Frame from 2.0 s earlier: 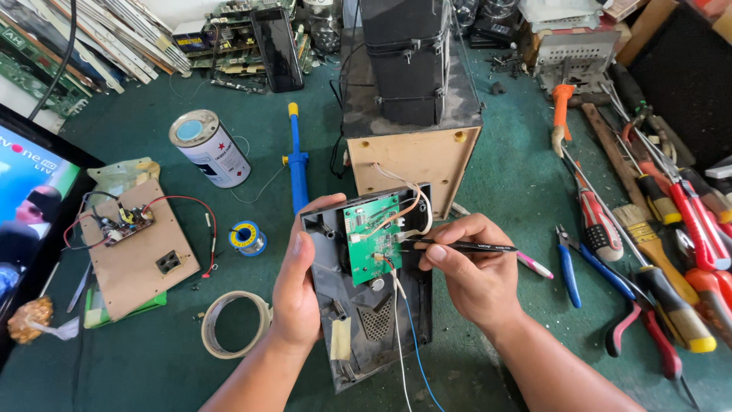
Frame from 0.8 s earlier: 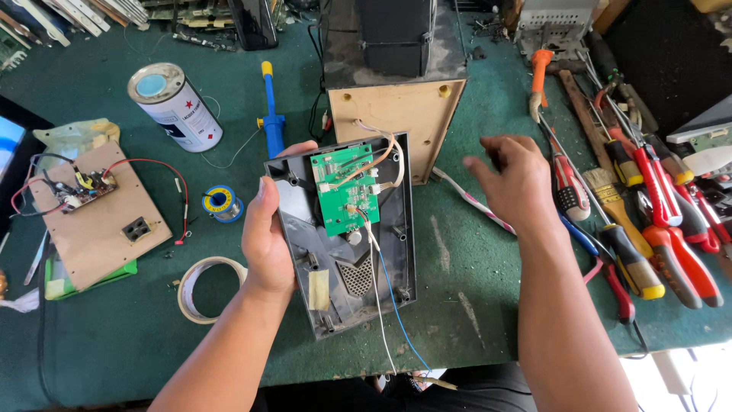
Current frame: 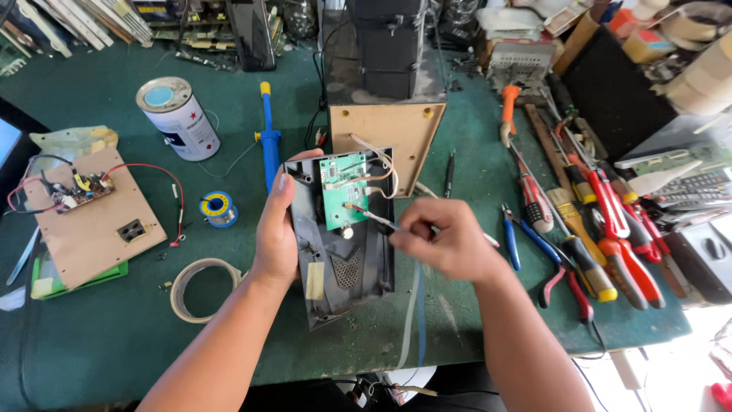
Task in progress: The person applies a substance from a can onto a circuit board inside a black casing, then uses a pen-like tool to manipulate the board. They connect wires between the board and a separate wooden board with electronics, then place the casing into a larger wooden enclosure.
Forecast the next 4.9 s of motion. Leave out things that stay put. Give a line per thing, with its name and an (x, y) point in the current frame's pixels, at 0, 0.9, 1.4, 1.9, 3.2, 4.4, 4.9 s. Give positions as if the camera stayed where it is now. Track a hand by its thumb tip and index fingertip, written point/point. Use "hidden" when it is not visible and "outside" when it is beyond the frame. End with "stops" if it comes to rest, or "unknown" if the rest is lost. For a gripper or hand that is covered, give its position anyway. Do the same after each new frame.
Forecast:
black plastic casing with green circuit board: (344, 236) (350, 285) stops
left hand: (290, 180)/(321, 154) (334, 204)/(339, 202) (336, 212)/(337, 209) (347, 216)/(352, 198) (342, 186)/(349, 186) (336, 187)/(348, 192) (192, 191)/(187, 180)
right hand: (395, 244)/(400, 238) (444, 211)/(447, 200) (406, 201)/(413, 192) (410, 192)/(412, 203) (427, 189)/(432, 205) (428, 191)/(438, 205) (413, 223)/(425, 218)

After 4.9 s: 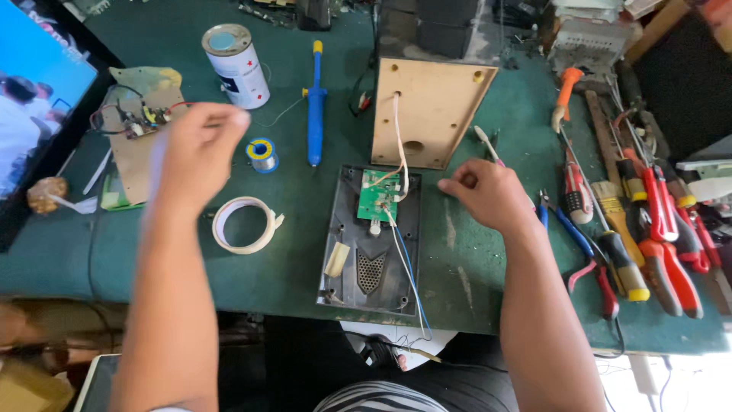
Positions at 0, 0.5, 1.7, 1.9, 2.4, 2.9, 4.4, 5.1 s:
black plastic casing with green circuit board: (372, 240) (372, 240) (404, 237) (404, 237) (404, 235) (405, 240) stops
wooden board with electronics and red wire: (137, 140) (137, 140) (125, 103) (124, 91) (293, 161) (315, 159) (297, 200) (304, 202)
left hand: (245, 129)/(241, 119) (135, 188)/(110, 186) (106, 186)/(93, 156) (102, 189)/(97, 143) (261, 241)/(257, 212) (281, 257)/(271, 223) (268, 258)/(258, 235) (271, 260)/(249, 220)
right hand: (444, 194)/(457, 192) (423, 208)/(425, 188) (445, 208)/(443, 178) (445, 208)/(443, 179) (446, 214)/(446, 177) (402, 229)/(407, 182) (467, 192)/(464, 180) (446, 202)/(447, 187)

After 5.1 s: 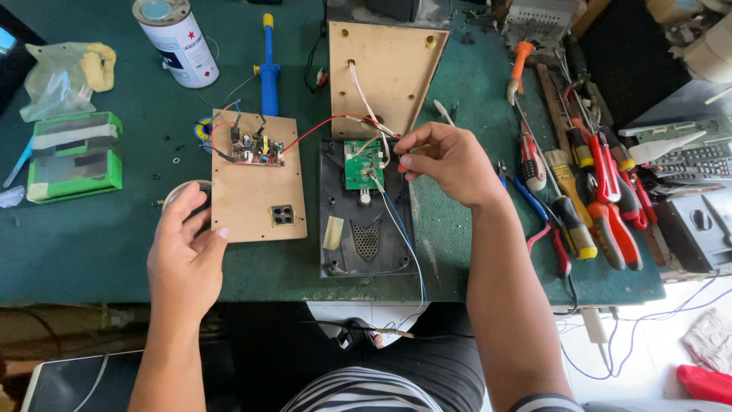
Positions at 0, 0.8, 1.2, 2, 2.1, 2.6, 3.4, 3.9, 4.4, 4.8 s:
left hand: (224, 238)/(196, 196) (223, 225)/(212, 194) (331, 254)/(326, 216) (351, 195)/(329, 161) (343, 198)/(322, 163) (335, 205)/(312, 165) (333, 211)/(314, 171) (332, 213)/(315, 173) (328, 212)/(314, 170) (325, 212)/(309, 171)
right hand: (403, 169)/(403, 153) (407, 162)/(417, 139) (402, 159)/(413, 139) (405, 149)/(414, 129) (404, 149)/(405, 138) (407, 188)/(404, 178) (418, 144)/(411, 133) (403, 168)/(409, 154) (394, 146)/(396, 149) (397, 149)/(396, 148)

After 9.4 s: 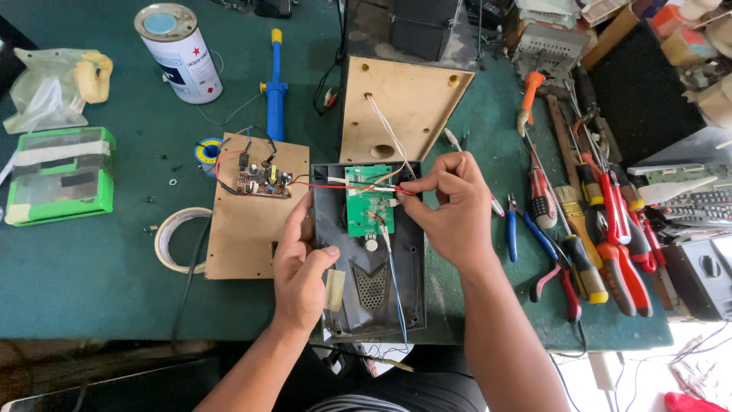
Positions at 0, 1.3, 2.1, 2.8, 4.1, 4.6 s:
black plastic casing with green circuit board: (368, 251) (371, 255) (370, 246) (375, 246) (381, 260) (381, 260)
left hand: (337, 258)/(317, 199) (336, 258)/(323, 200) (342, 259)/(314, 200) (355, 257)/(320, 204) (374, 198)/(360, 182) (375, 202)/(365, 191)

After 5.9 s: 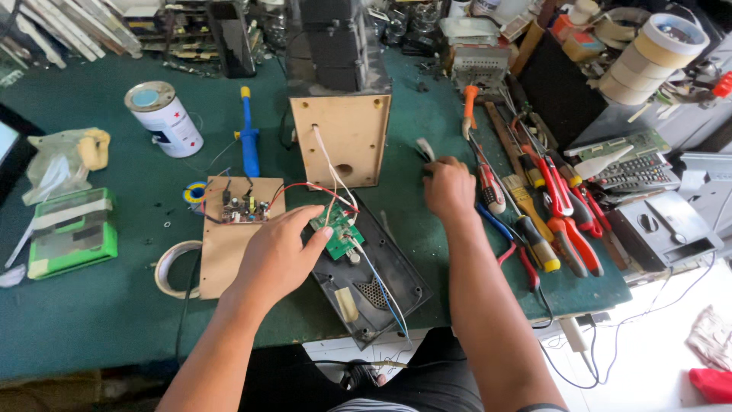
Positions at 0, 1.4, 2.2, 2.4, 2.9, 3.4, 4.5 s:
black plastic casing with green circuit board: (363, 265) (363, 265) (328, 255) (332, 260) (296, 267) (289, 252) (306, 243)
wooden board with electronics and red wire: (238, 232) (210, 244) (205, 248) stops
black wooden speaker enclosure: (339, 97) (339, 97) (334, 91) (339, 103) (357, 119) (393, 139) (407, 136)
pink and white toothbrush: (428, 152) (434, 192) (434, 192) (434, 192) (434, 192) (434, 192) hidden
left hand: (325, 235)/(323, 215) (187, 309)/(150, 289) (343, 348)/(353, 326) (333, 338)/(350, 324) (259, 347)/(278, 333) (256, 327)/(271, 316) (402, 221)/(404, 173)
right hand: (424, 186)/(424, 175) (394, 241)/(386, 231) (389, 52)/(370, 63) (380, 49)/(367, 51) (427, 86)/(402, 100) (458, 143)/(451, 168) (440, 216)/(462, 190)

